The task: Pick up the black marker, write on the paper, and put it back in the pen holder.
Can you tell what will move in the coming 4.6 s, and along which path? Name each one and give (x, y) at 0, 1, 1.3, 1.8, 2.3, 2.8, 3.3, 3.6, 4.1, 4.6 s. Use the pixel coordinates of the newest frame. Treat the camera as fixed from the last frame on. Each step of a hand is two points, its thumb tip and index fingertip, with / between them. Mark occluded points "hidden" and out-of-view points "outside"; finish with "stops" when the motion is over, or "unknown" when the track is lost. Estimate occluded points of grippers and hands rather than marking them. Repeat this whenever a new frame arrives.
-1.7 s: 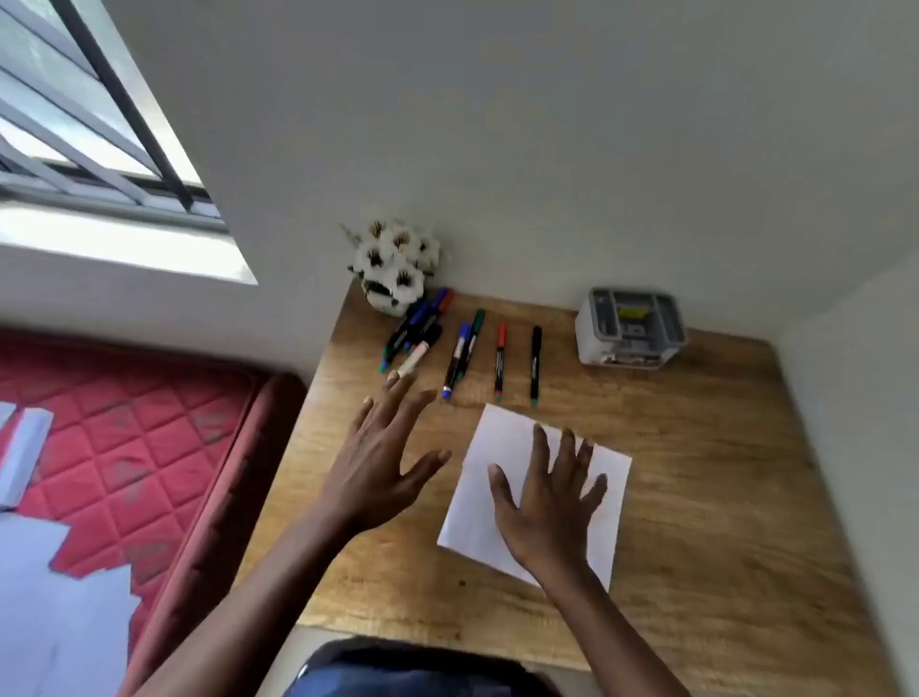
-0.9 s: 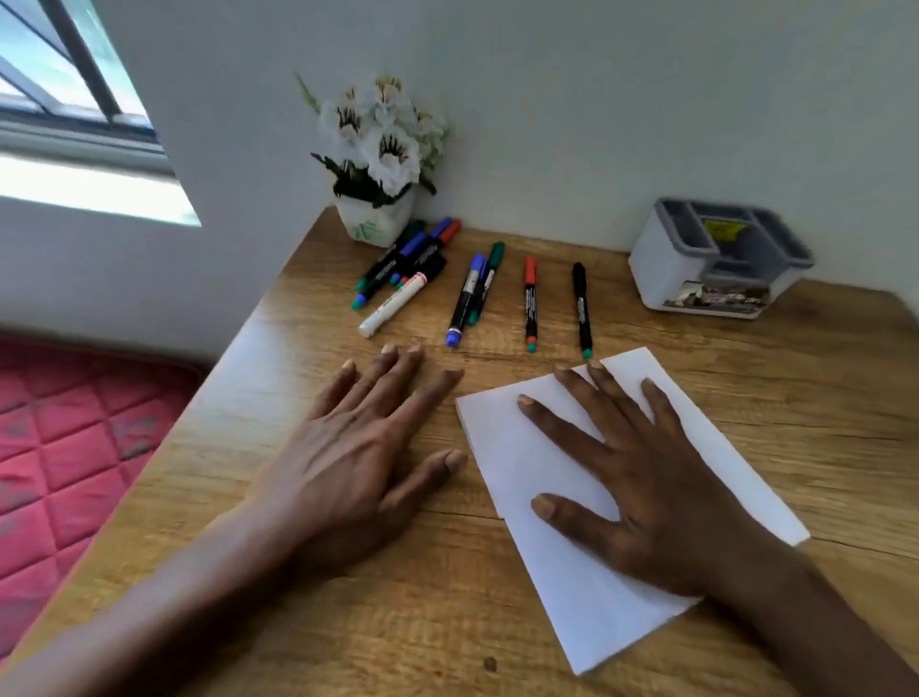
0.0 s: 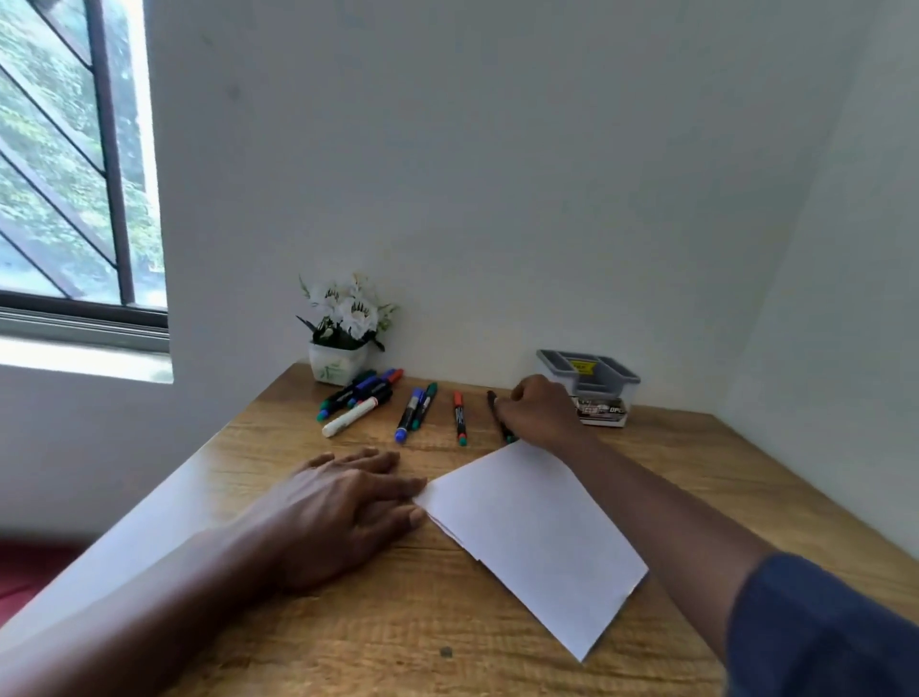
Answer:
black marker: (500, 418) (447, 412) (431, 454) (460, 448) (454, 456) (468, 427) (510, 460) (496, 474) (478, 456) (480, 454)
black marker cap: (491, 400) (422, 413) (399, 453) (409, 445) (378, 459) stops
left hand: (422, 509)/(433, 471) (426, 505)/(435, 468) (411, 473)/(402, 446) (399, 451)/(410, 431) (410, 465)/(378, 435) (412, 488)/(379, 436) (413, 489)/(379, 440) stops
right hand: (498, 405)/(510, 410) (469, 428)/(455, 400) (433, 466)/(436, 455) (436, 452)/(490, 472) (428, 485)/(447, 463) (475, 429)/(447, 387) (446, 435)/(438, 472) (425, 493)/(416, 488) (418, 491)/(424, 500) (412, 494)/(430, 505)

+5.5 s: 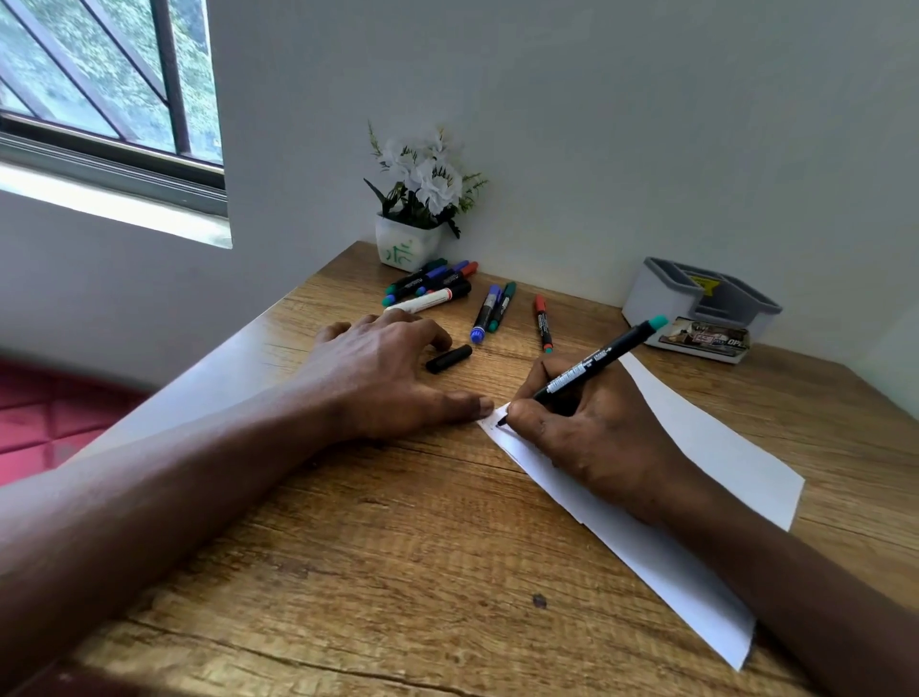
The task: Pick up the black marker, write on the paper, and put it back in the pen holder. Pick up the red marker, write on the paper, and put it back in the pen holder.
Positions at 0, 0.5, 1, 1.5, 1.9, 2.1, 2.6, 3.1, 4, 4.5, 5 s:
black marker: (583, 371) (586, 370) (596, 367) (606, 366) (600, 366) (607, 368) (617, 363) (600, 367) (596, 288) (702, 219) (666, 251)
black marker cap: (448, 359) (448, 359) (448, 359) (448, 359) (448, 359) (448, 359) (466, 348) (499, 362) (538, 299) (683, 171) (675, 217)
left hand: (495, 397)/(455, 340) (495, 397)/(454, 339) (494, 397)/(455, 339) (493, 399)/(453, 337) (496, 396)/(458, 338) (496, 394)/(460, 335) (461, 352)/(467, 351) (493, 366)/(496, 364) (531, 309)/(532, 304) (703, 162)/(698, 169) (687, 226)/(679, 199)
right hand: (502, 406)/(516, 417) (509, 402)/(519, 413) (521, 397)/(530, 409) (527, 388)/(535, 404) (525, 391)/(536, 406) (533, 382)/(537, 399) (583, 350)/(534, 350) (566, 358)/(551, 357) (592, 352)/(594, 356) (648, 406)/(627, 376) (627, 394)/(614, 363)

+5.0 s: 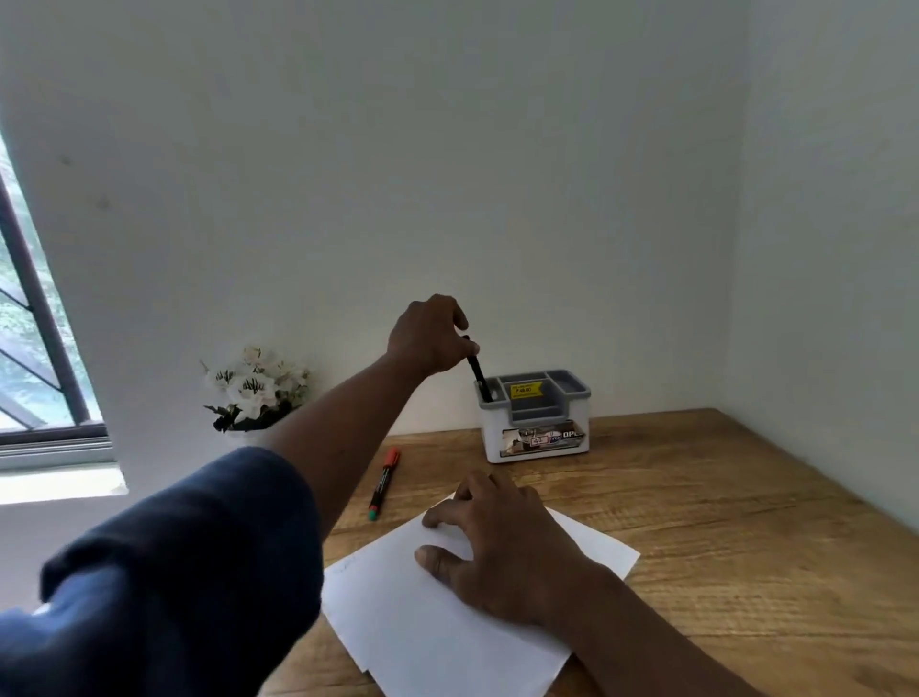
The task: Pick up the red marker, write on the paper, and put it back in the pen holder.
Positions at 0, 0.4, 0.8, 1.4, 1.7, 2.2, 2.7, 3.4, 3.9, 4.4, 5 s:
red marker: (383, 484) (383, 484) (382, 481) (447, 494) (455, 507) (456, 512) (481, 512) (433, 537) (427, 514) (418, 506) (418, 506)
red marker cap: (392, 458) (392, 458) (393, 458) (462, 428) (396, 506) (363, 523) (333, 538) (305, 546) stops
left hand: (478, 351)/(463, 332) (464, 373)/(444, 362) (385, 497)/(370, 481) (381, 516)/(386, 476) (366, 527)/(371, 455) (354, 534)/(380, 528) (322, 552)/(324, 535) (299, 559)/(297, 507) (306, 577)/(301, 507) stops
right hand: (416, 546)/(424, 508) (416, 546)/(422, 510) (415, 549)/(420, 515) (421, 495)/(415, 461) (406, 489)/(375, 502) (394, 511)/(406, 532) (419, 499)/(407, 512) (364, 537)/(360, 522) (347, 537)/(341, 539) (345, 549)/(344, 560) (346, 549)/(346, 561)

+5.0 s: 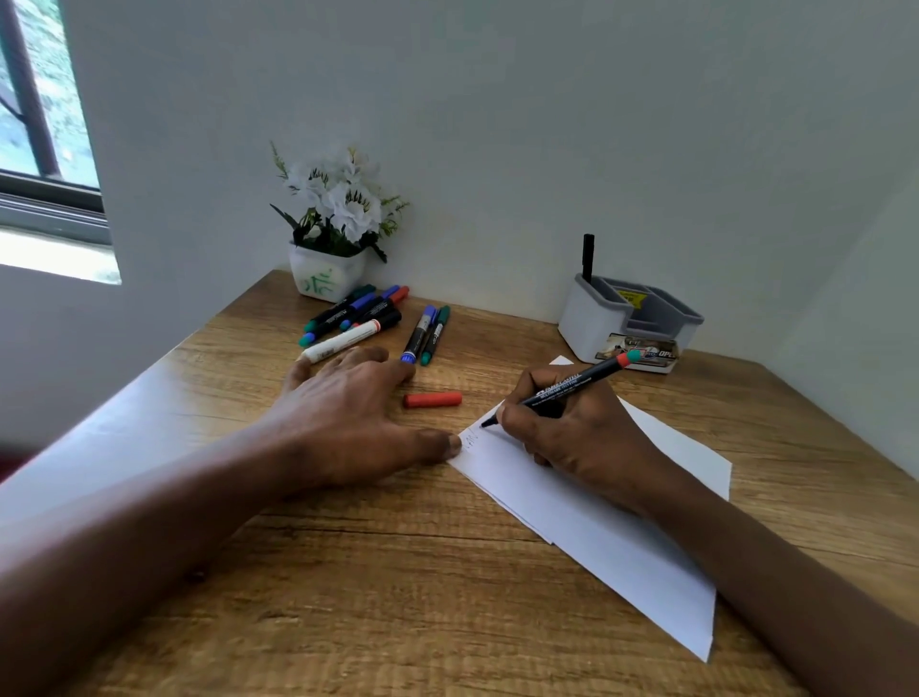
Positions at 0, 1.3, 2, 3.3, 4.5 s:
red marker cap: (432, 400) (432, 400) (432, 400) (432, 400) (460, 382)
left hand: (465, 430)/(421, 354) (463, 430)/(421, 355) (465, 429)/(421, 359) (462, 426)/(421, 356) (453, 388)/(460, 371)
right hand: (498, 413)/(506, 425) (501, 404)/(514, 419) (507, 399)/(515, 413) (514, 391)/(520, 403) (522, 388)/(519, 386)

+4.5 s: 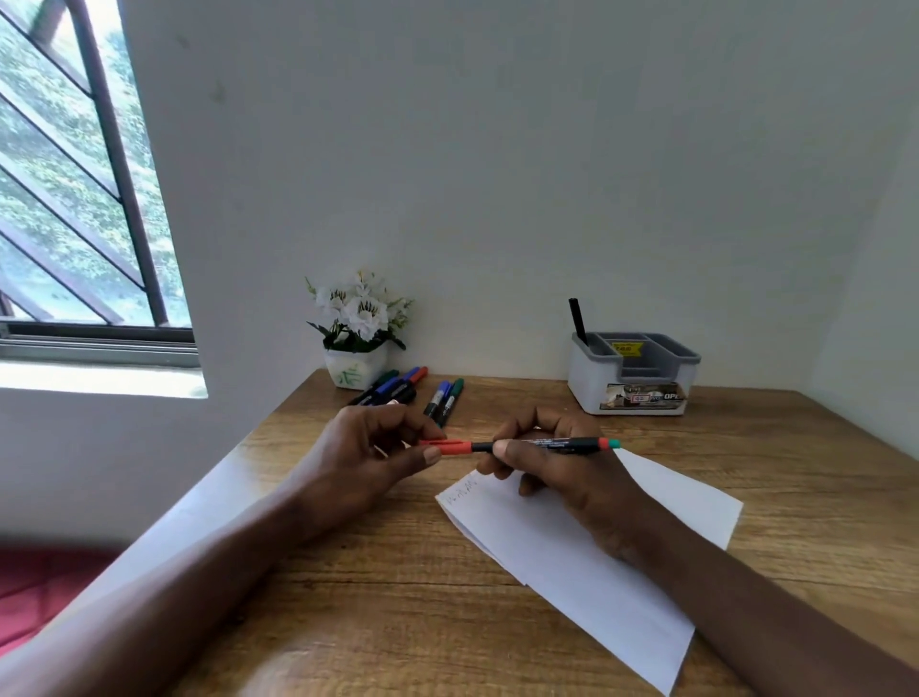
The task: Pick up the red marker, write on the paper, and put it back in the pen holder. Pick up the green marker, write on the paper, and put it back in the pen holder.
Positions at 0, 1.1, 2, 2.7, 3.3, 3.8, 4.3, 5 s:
red marker: (538, 446) (547, 419) (604, 339) (583, 317) (587, 331) (591, 343) stops
red marker cap: (447, 447) (473, 421) (626, 295) (579, 301) (581, 320) (583, 335) stops
green marker: (449, 401) (449, 401) (449, 401) (449, 401) (449, 401) (447, 411) (482, 384) (509, 440)
green marker cap: (457, 387) (457, 387) (457, 387) (457, 387) (457, 387) (461, 370) (466, 352) (472, 426)
left hand: (442, 452)/(447, 438) (448, 442)/(445, 426) (451, 483)/(422, 421) (453, 484)/(430, 420) (452, 486)/(429, 425) (452, 487)/(426, 418) (453, 485)/(427, 430) (452, 443)/(448, 394)
right hand: (499, 446)/(497, 445) (497, 397)/(484, 411) (598, 320)/(639, 271) (581, 322)/(574, 292) (505, 351)/(495, 349) (429, 393)/(440, 387) (455, 378)/(471, 342) (492, 444)/(479, 425)

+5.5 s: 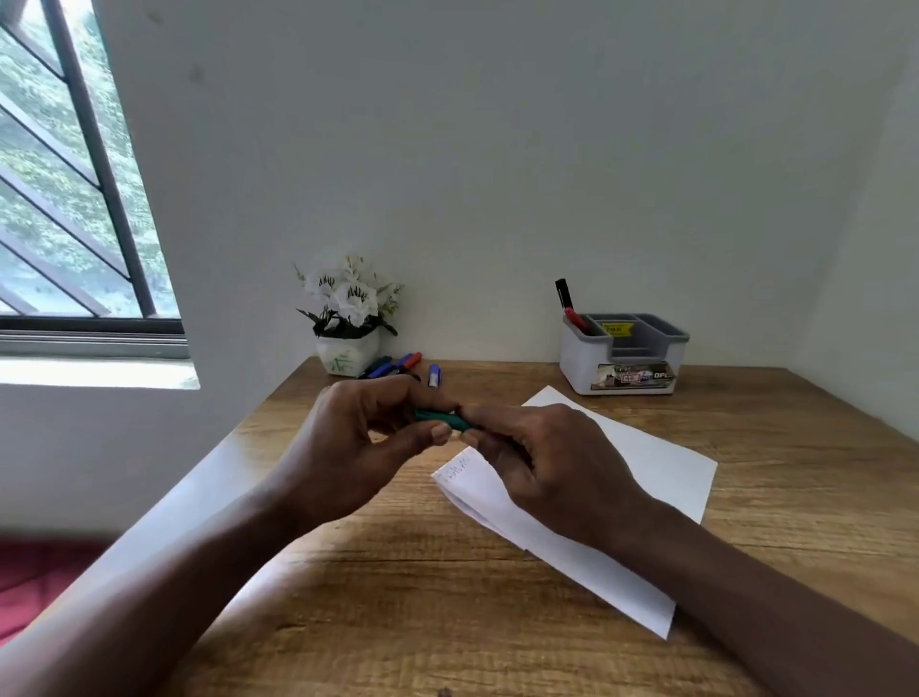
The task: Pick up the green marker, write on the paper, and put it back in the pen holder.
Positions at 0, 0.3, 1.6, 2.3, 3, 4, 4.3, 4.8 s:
green marker: (481, 430) (518, 416) (539, 437) (528, 450) (507, 431) (521, 423) (515, 428) (524, 419)
green marker cap: (441, 418) (418, 420) (419, 453) stops
left hand: (446, 429)/(454, 406) (412, 433)/(430, 405) (437, 482)/(422, 415) stops
right hand: (474, 429)/(451, 403) (488, 419)/(487, 392) (532, 406)/(504, 390) (477, 467)/(470, 459) (467, 461)/(479, 471) (479, 448)/(488, 458) (475, 454)/(484, 463) (484, 445)/(490, 455)

